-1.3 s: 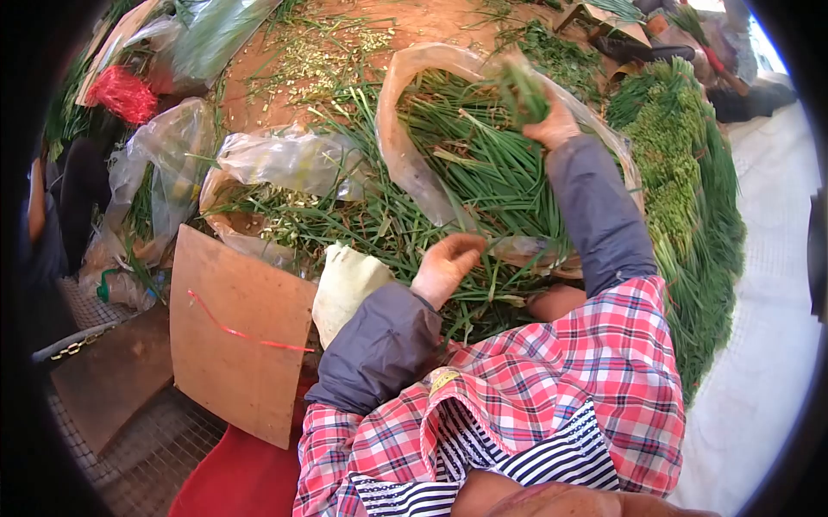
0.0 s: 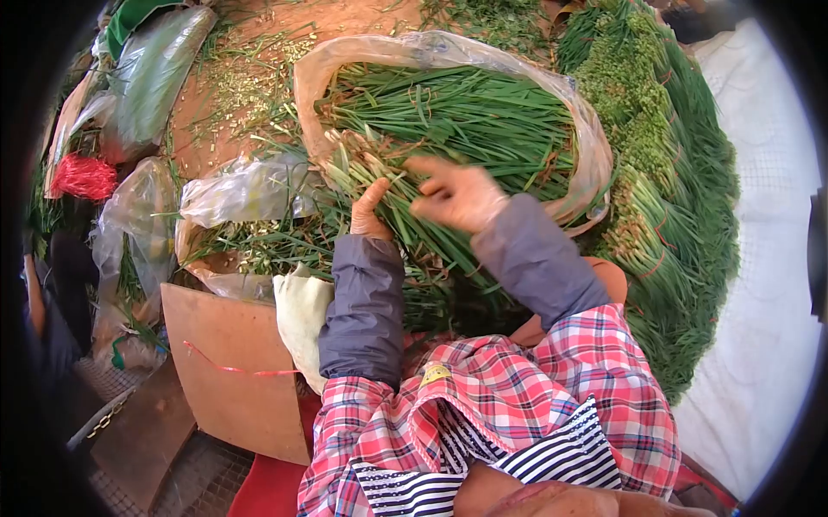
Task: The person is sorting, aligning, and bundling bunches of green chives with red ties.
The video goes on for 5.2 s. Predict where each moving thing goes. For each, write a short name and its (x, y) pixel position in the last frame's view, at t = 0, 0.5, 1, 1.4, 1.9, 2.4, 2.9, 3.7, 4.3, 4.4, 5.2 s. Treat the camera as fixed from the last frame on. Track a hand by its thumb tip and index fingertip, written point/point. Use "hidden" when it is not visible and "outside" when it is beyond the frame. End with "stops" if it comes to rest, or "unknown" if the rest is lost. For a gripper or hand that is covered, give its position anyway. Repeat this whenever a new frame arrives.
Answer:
bunch of green chives: (399, 207) (414, 278) (363, 301) (371, 328) (505, 348) (481, 366) (433, 392) (433, 333) (423, 344) (414, 351) (311, 353)
left hand: (381, 182)/(384, 166) (379, 256)/(395, 219) (338, 324)/(358, 244) (294, 316)/(330, 268) (462, 342)/(492, 331) (464, 326)/(482, 330) (448, 387)/(457, 362) (426, 405)/(392, 371) (448, 421)/(437, 380) (430, 425)/(418, 379) (344, 427)/(310, 385)
right hand: (416, 214)/(422, 165) (382, 165)/(397, 101) (420, 123)/(418, 117) (424, 216)/(409, 163) (493, 346)/(491, 343) (463, 386)/(476, 376) (459, 439)/(462, 397) (480, 311)/(434, 296) (469, 267)/(433, 253) (480, 239)/(432, 233) (450, 253)/(440, 228)

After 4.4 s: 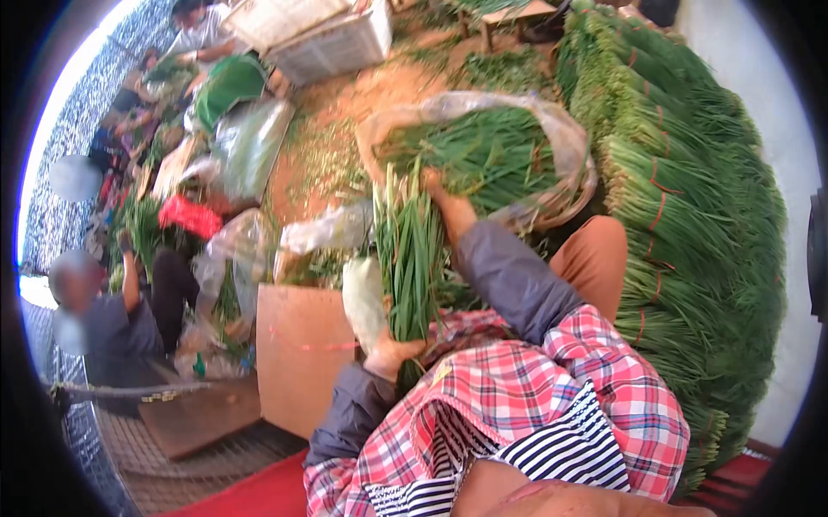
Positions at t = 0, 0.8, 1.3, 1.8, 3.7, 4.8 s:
bunch of green chives: (408, 262) (352, 289) (370, 291) (387, 294) (366, 284) (367, 283)
left hand: (425, 339)/(419, 300) (366, 353)/(349, 321) (368, 350)/(357, 323) (366, 349)/(353, 324) (375, 346)/(365, 321) (381, 341)/(373, 322)
right hand: (432, 179)/(417, 191) (449, 220)/(443, 208) (385, 271)/(376, 252) (401, 279)/(398, 272) (431, 176)/(423, 175) (456, 209)/(455, 205)

